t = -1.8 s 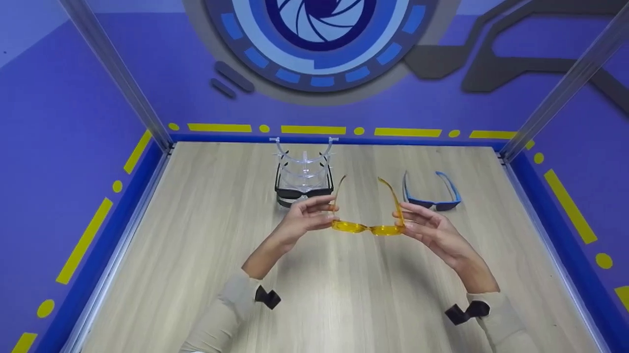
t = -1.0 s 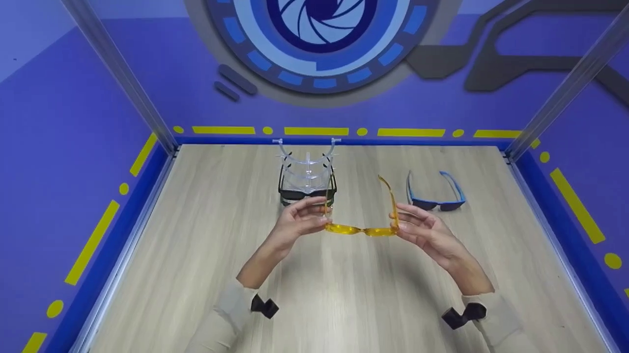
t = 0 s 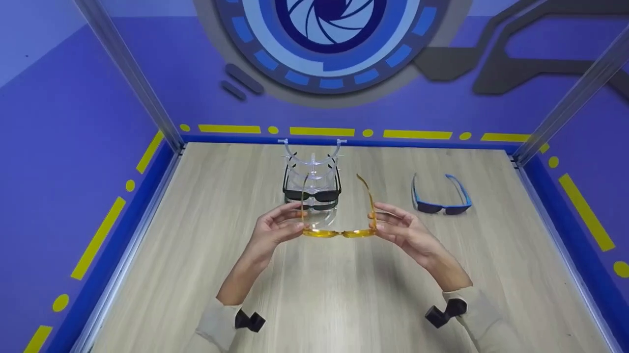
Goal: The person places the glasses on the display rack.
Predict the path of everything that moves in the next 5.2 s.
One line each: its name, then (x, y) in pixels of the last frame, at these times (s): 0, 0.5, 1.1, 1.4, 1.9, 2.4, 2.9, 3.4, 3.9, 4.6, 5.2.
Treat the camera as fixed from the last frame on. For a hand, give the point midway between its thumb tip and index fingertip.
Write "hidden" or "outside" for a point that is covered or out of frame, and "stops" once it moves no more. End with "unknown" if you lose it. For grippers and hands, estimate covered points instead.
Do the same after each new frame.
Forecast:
yellow glasses: (340, 233) (323, 223) (317, 208) (316, 199) (313, 187) stops
left hand: (305, 218) (290, 209) (287, 196) (285, 188) (284, 177) (285, 172) (284, 174) (279, 176) (280, 207) (316, 236) (362, 231)
right hand: (378, 219) (362, 211) (357, 201) (354, 194) (351, 181) (349, 176) (348, 179) (352, 183) (370, 204) (416, 222) (451, 223)

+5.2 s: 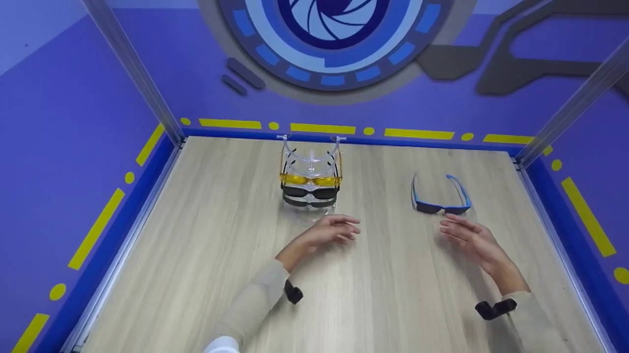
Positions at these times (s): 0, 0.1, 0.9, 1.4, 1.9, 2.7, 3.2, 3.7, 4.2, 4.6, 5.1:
blue-framed sunglasses: (442, 209) (442, 209) (442, 209) (442, 208) (443, 211) (424, 235) (395, 255) (370, 271) (363, 273) stops
left hand: (359, 230) (372, 228) (402, 211) (417, 202) (417, 205) (400, 218) (370, 233) (347, 248) (339, 251) stops
right hand: (449, 224) (459, 225) (486, 218) (480, 209) (475, 211) (457, 233) (429, 252) (405, 263) (398, 265) (398, 259) (398, 258)

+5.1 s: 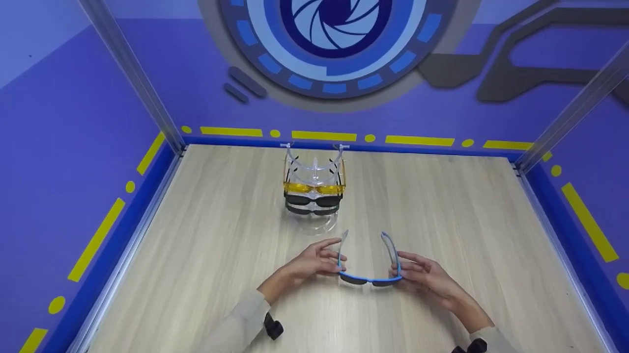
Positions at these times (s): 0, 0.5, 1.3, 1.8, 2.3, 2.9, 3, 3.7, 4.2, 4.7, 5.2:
blue-framed sunglasses: (370, 281) (380, 273) (386, 257) (377, 247) (363, 233) (342, 219) (340, 217) (328, 203) (320, 192) (316, 184) (315, 178)
left hand: (344, 257) (349, 247) (350, 225) (339, 217) (324, 206) (305, 196) (303, 195) (294, 184) (288, 175) (284, 167) (285, 162)
right hand: (402, 265) (416, 256) (428, 238) (419, 228) (405, 214) (382, 201) (379, 199) (368, 188) (360, 181) (357, 176) (356, 170)

